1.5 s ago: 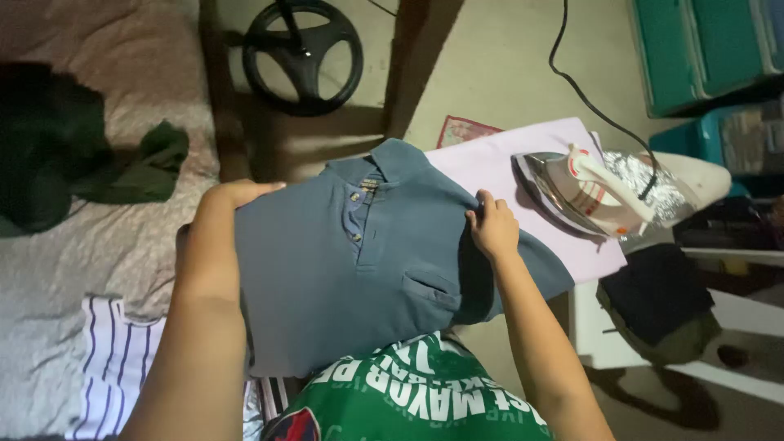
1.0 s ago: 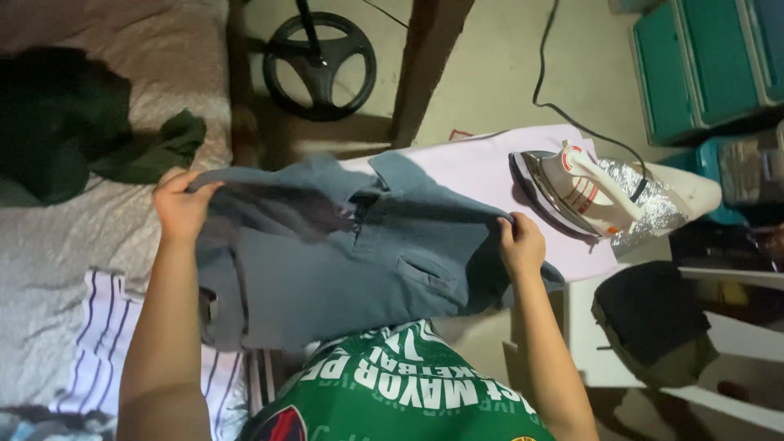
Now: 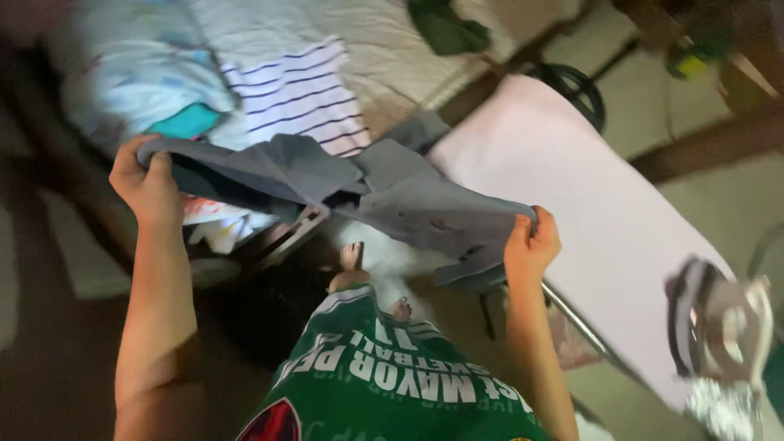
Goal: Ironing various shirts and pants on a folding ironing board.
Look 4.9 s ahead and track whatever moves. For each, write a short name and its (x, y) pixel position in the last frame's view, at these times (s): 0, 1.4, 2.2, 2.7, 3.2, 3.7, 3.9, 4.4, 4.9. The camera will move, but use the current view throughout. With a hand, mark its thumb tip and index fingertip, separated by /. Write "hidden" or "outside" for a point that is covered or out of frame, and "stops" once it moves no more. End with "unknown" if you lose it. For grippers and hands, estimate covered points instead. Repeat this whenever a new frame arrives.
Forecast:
blue-gray polo shirt: (361, 202) (183, 155) (335, 361) stops
left hand: (164, 154)/(159, 138) (100, 119)/(49, 97) (394, 238)/(399, 231) (501, 419)/(508, 414) outside outside outside outside outside
right hand: (523, 215)/(530, 208) (306, 24)/outside (516, 304)/(542, 299) outside outside outside outside outside outside

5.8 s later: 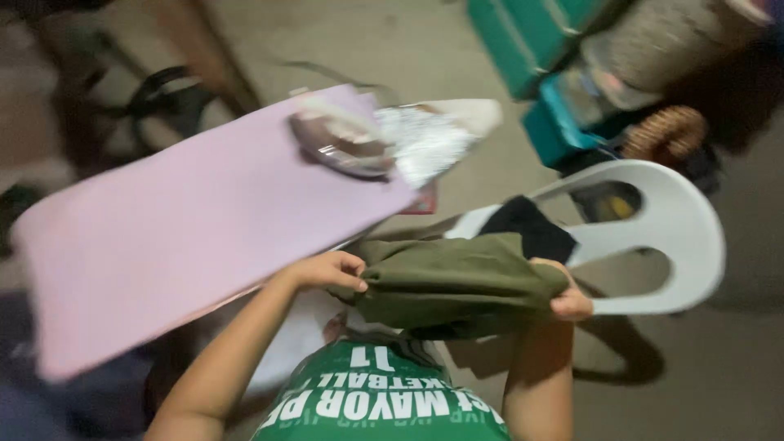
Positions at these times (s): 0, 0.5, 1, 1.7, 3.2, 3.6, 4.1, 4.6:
olive green long-sleeve shirt: (453, 284) (243, 289) (120, 165) (156, 265) (205, 226) (160, 226) (165, 223) (105, 237)
left hand: (367, 285)/(354, 286) (183, 316)/(207, 288) outside outside (142, 272)/(143, 267) (80, 232)/(71, 220) (49, 299)/(69, 293) outside
right hand: (560, 307)/(527, 284) (213, 229)/(216, 216) unknown

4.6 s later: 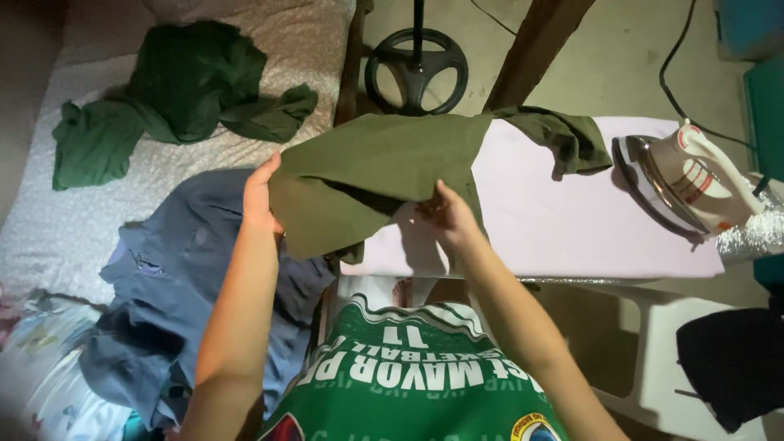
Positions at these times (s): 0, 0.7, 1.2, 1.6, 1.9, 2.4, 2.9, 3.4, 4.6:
olive green long-sleeve shirt: (380, 172) (450, 201) (426, 207) (386, 211) (318, 65) (327, 102) (380, 176) (387, 116) (430, 91)
left hand: (275, 155)/(299, 159) (372, 243)/(350, 204) (323, 213)/(352, 219) (314, 203)/(337, 195) (187, 72)/(210, 48) (183, 39)/(206, 27) (256, 122)/(265, 120) (301, 110)/(301, 112) (271, 43)/(268, 9)
right hand: (442, 182)/(427, 191) (567, 252)/(553, 251) (483, 246)/(484, 252) (412, 204)/(408, 192) outside (489, 92)/(496, 93) (507, 120)/(509, 125) (547, 83)/(527, 80) (673, 97)/(664, 99)

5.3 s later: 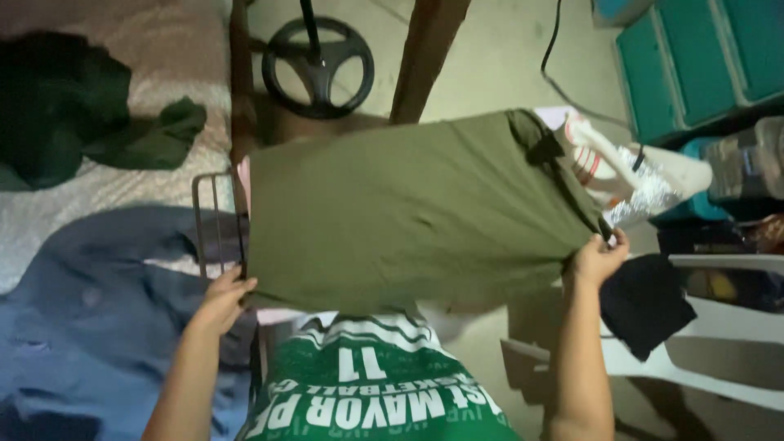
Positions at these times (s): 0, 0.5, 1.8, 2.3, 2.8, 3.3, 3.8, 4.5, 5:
olive green long-sleeve shirt: (404, 214) (412, 215) (342, 220) (398, 214) (360, 217) stops
white corded clothes iron: (598, 165) (598, 165) (622, 243) (543, 239) (477, 212) (442, 197) (438, 181) (461, 246) (486, 226)
left hand: (253, 277)/(252, 260) (269, 281)/(266, 270) (502, 259)/(508, 258) (470, 117)/(475, 116) (422, 142)/(432, 125) (357, 154)/(357, 128) (364, 166)/(358, 138) (384, 268)/(395, 258) (413, 285)/(423, 254)
right hand: (596, 232)/(621, 224) (582, 243)/(602, 234) (641, 230)/(648, 230) (572, 237)/(573, 224) (491, 198)/(492, 189) (455, 182)/(459, 174) (444, 166)/(449, 160) (472, 236)/(477, 229) (503, 220)/(508, 212)

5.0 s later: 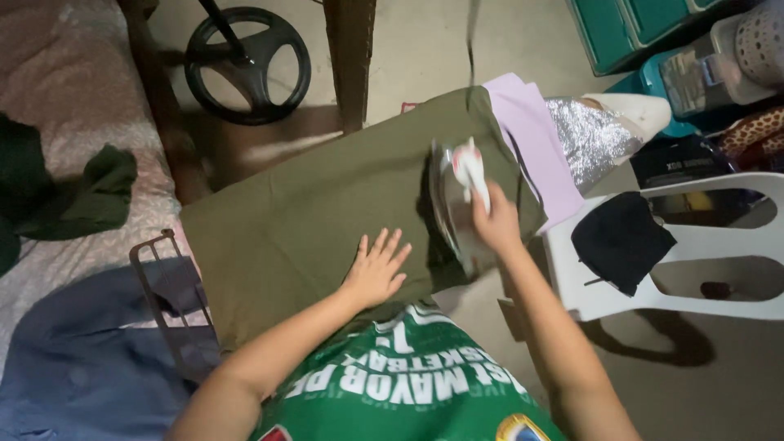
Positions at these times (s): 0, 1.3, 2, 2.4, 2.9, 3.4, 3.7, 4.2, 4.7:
white corded clothes iron: (463, 198) (508, 204) (475, 127) (500, 198) (493, 117) (535, 220) (473, 244) (399, 261) (343, 147)
left hand: (404, 277)/(407, 244) (463, 287)/(477, 267) (430, 294)/(441, 264) (430, 294)/(445, 269) (430, 295)/(449, 277) (294, 300)/(288, 293) (196, 304)/(183, 314) (208, 296)/(208, 303) (212, 294)/(210, 298)
right hand: (476, 194)/(480, 184) (523, 194)/(524, 189) (480, 107)/(489, 108) (507, 184)/(512, 183) (502, 92)/(508, 95) (547, 213)/(546, 207) (487, 242)/(482, 231) (404, 257)/(410, 246) (337, 125)/(352, 127)

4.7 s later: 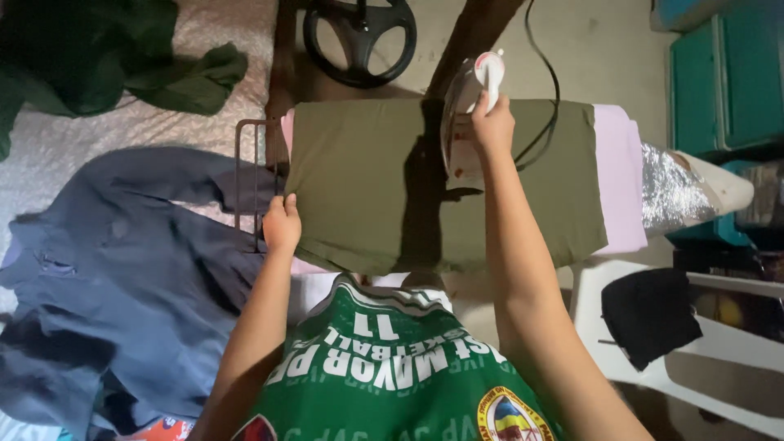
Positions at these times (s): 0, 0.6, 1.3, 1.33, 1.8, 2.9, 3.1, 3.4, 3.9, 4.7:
olive green long-sleeve shirt: (429, 190) (427, 177) (418, 206) (417, 207) (420, 164) (438, 184) (437, 186) (437, 185) (446, 186) (454, 183)
white corded clothes iron: (474, 116) (476, 255) (414, 119) (417, 118) (430, 227) (340, 220) (392, 250) (401, 255) (324, 222) (396, 230)
left hand: (292, 194)/(285, 198) (289, 186)/(284, 196) (290, 189)/(286, 199) (290, 189)/(285, 199) (286, 190)/(283, 200) (272, 218)/(275, 216) (273, 215)/(275, 213) (281, 225)/(276, 211) (277, 233)/(261, 219) (309, 205)/(302, 206)
right hand: (483, 93)/(490, 102) (485, 256)/(489, 251) (422, 97)/(430, 104) (421, 94)/(429, 102) (439, 220)/(447, 221) (343, 220)/(355, 213) (398, 259)/(402, 249) (414, 268)/(412, 254) (326, 216)/(342, 214) (407, 232)/(412, 222)

